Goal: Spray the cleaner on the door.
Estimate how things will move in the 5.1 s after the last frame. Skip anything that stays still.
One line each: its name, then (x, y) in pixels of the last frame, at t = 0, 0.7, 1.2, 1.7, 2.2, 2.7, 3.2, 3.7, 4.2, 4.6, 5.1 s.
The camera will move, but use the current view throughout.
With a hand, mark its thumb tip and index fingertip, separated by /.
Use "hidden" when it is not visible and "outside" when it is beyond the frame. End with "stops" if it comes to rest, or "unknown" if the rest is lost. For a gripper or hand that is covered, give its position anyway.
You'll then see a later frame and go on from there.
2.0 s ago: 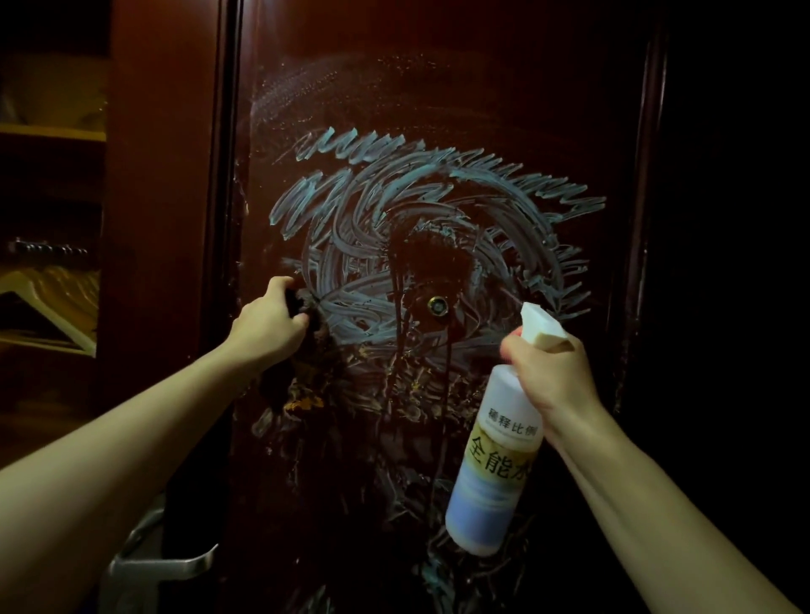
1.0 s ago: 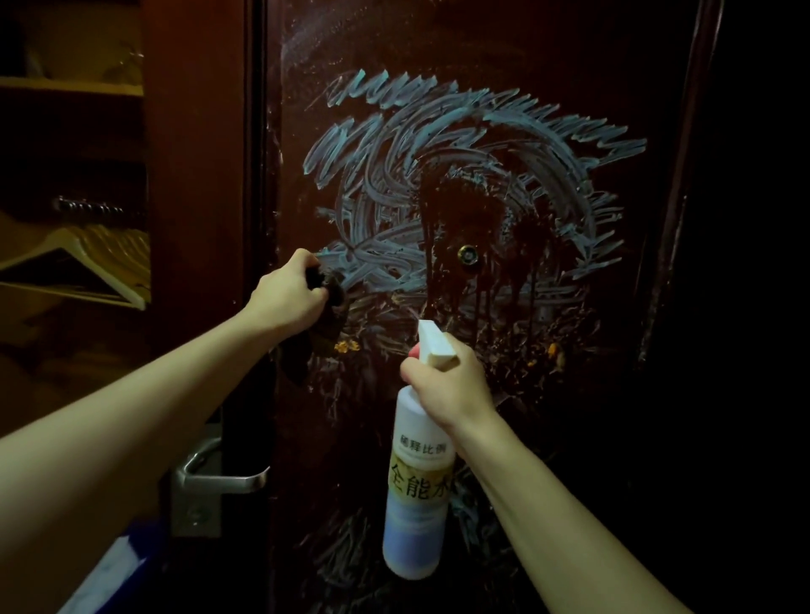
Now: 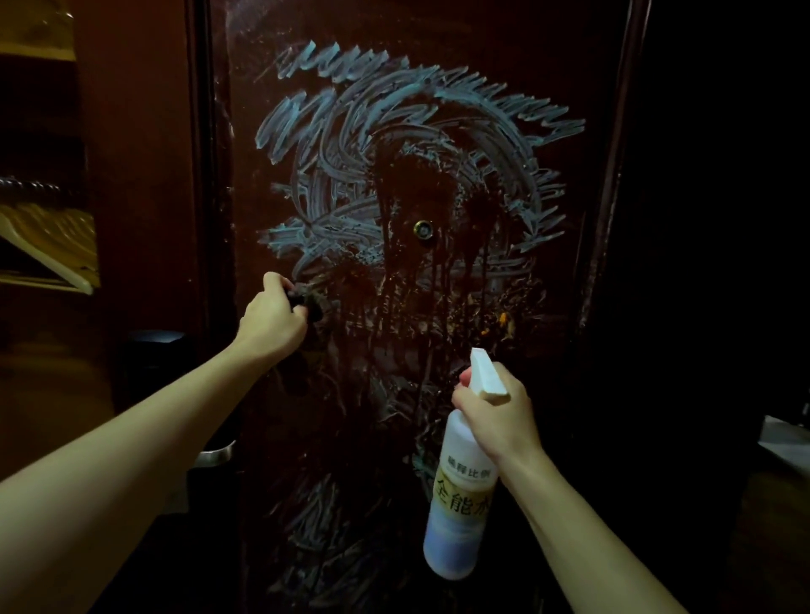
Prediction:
white spray bottle of cleaner: (466, 473) (470, 499) (417, 525) (386, 572) (447, 603) outside outside outside outside outside outside
dark grey-brown cloth: (308, 319) (295, 319) (284, 343) (290, 366) (289, 381) (295, 402) (289, 423) (297, 435) (312, 442) (323, 453) (323, 473)
left hand: (302, 301)/(290, 290) (281, 309)/(270, 298) (273, 335)/(261, 322) (280, 356)/(269, 348) (279, 371)/(268, 361) (281, 392)/(273, 382) (276, 415)/(265, 406) (283, 425)/(273, 414) (300, 435)/(294, 420) (313, 445)/(305, 432) (314, 465)/(305, 451)
right hand: (456, 389)/(460, 384) (459, 419)/(464, 415) (406, 447)/(413, 446) (380, 494)/(383, 486) (443, 520)/(451, 516) (397, 561)/(405, 558) (333, 575)/(339, 560) (345, 596)/(353, 589) (417, 598)/(423, 595) (447, 591)/(453, 585) outside/(444, 606)

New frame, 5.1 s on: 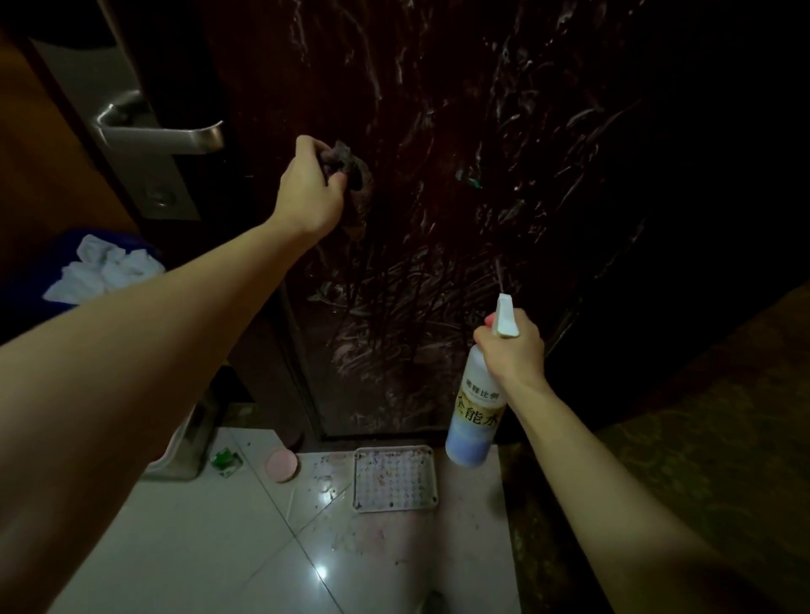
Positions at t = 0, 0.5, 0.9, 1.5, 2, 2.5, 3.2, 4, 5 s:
white spray bottle of cleaner: (481, 392) (425, 413) (396, 421) (432, 435) (451, 455) (446, 454) (406, 445) (433, 378) (386, 294)
dark grey-brown cloth: (352, 181) (343, 193) (338, 217) (358, 236) (347, 239) (340, 249) (335, 253) (343, 256) (339, 177)
left hand: (339, 169)/(326, 151) (332, 185)/(319, 167) (326, 206)/(313, 189) (345, 228)/(336, 212) (337, 237)/(326, 221) (333, 248)/(318, 231) (328, 249)/(314, 235) (338, 253)/(325, 238) (330, 166)/(325, 176)
right hand: (479, 328)/(487, 322) (413, 352)/(419, 348) (381, 363)/(389, 360) (433, 387)/(442, 378) (442, 401)/(451, 396) (435, 409)/(441, 402) (388, 400)/(396, 392) (429, 339)/(439, 334) (363, 233)/(373, 220)

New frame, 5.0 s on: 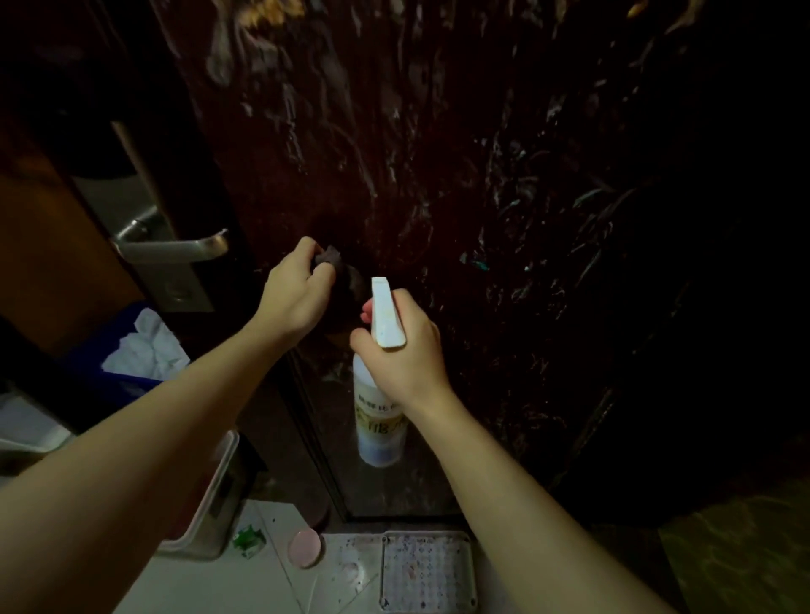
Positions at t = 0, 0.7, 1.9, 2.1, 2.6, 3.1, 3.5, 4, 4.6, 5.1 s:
white spray bottle of cleaner: (380, 392) (493, 339) (472, 409) (464, 437) (450, 511) (443, 544) (438, 550) (438, 554) (430, 551) hidden
dark grey-brown cloth: (337, 270) (328, 183) (332, 221) (350, 277) (372, 395) (384, 450) (381, 452) (382, 445) (398, 407) (412, 63)
left hand: (327, 260)/(324, 269) (354, 190)/(321, 186) (340, 232)/(324, 219) (357, 285)/(350, 271) (374, 401)/(369, 388) (387, 455)/(382, 445) (385, 457)/(381, 446) (386, 450)/(379, 439) (402, 409)/(397, 410) (376, 29)/(365, 34)
right hand: (356, 329)/(367, 314) (488, 248)/(504, 245) (456, 346)/(468, 327) (456, 379)/(465, 362) (449, 471)/(453, 460) (443, 513)/(448, 506) (435, 525)/(440, 514) (426, 545)/(440, 520) (404, 441)/(406, 415) (418, 60)/(422, 89)

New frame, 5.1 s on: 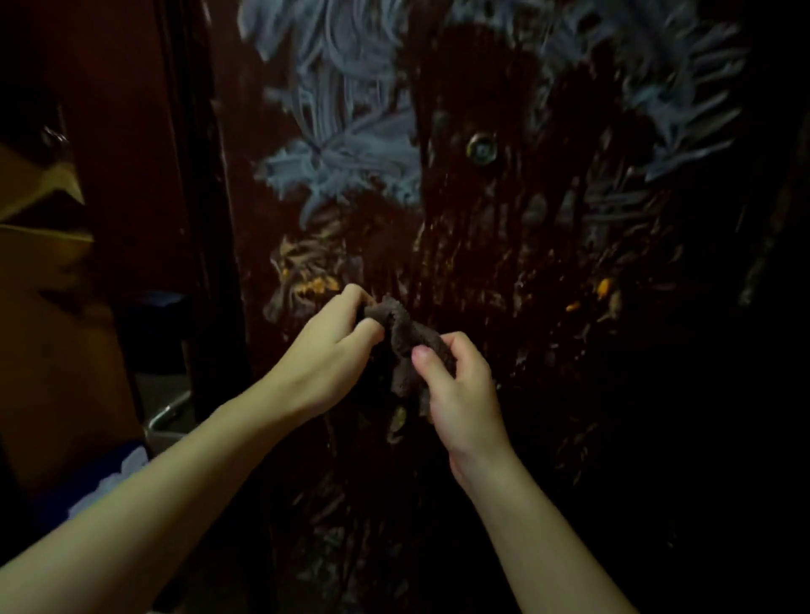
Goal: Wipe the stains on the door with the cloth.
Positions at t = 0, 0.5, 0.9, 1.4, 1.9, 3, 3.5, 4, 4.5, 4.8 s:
dark grey-brown cloth: (405, 344) (393, 29) outside outside outside outside outside outside outside outside
left hand: (383, 322)/(375, 325) (300, 87)/(278, 69) outside outside outside outside outside outside outside outside
right hand: (409, 345)/(412, 359) outside (227, 12)/outside outside outside outside outside outside outside outside

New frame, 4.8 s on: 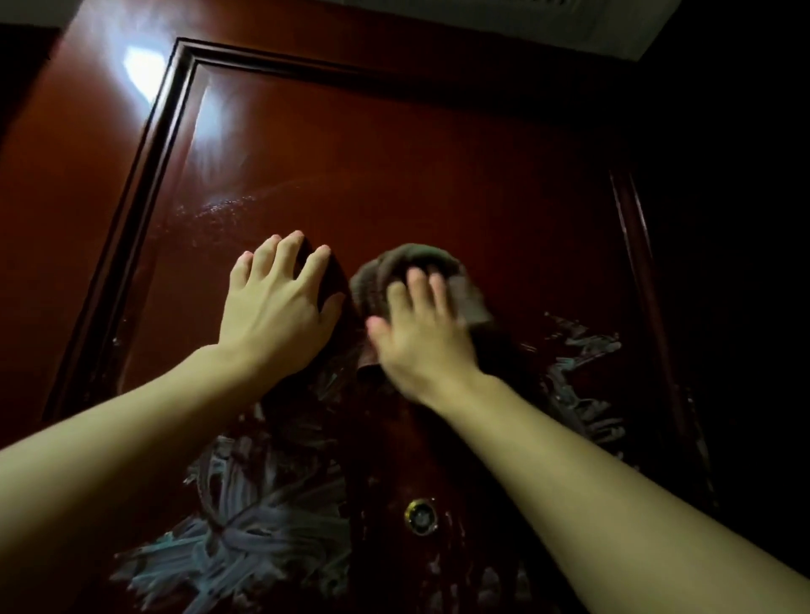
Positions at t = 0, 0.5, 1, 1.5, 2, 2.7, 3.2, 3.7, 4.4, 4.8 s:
dark grey-brown cloth: (415, 291) (649, 353) (628, 375) (629, 384) (399, 338) (247, 299) (268, 374) (319, 424) (599, 464) (511, 434)
left hand: (339, 296)/(318, 249) (470, 317)/(450, 278) (479, 327)/(446, 283) (445, 305)/(442, 264) (216, 317)/(208, 245) (44, 337)/(119, 266) (74, 386)/(134, 323) (213, 387)/(208, 323) (396, 406)/(389, 347) (423, 415)/(395, 360)
right hand: (376, 313)/(393, 274) (596, 355)/(618, 347) (578, 378)/(596, 361) (573, 387)/(592, 375) (346, 363)/(372, 321) (173, 330)/(217, 296) (193, 408)/(250, 372) (227, 476)/(279, 434) (530, 472)/(567, 465) (455, 476)/(471, 425)

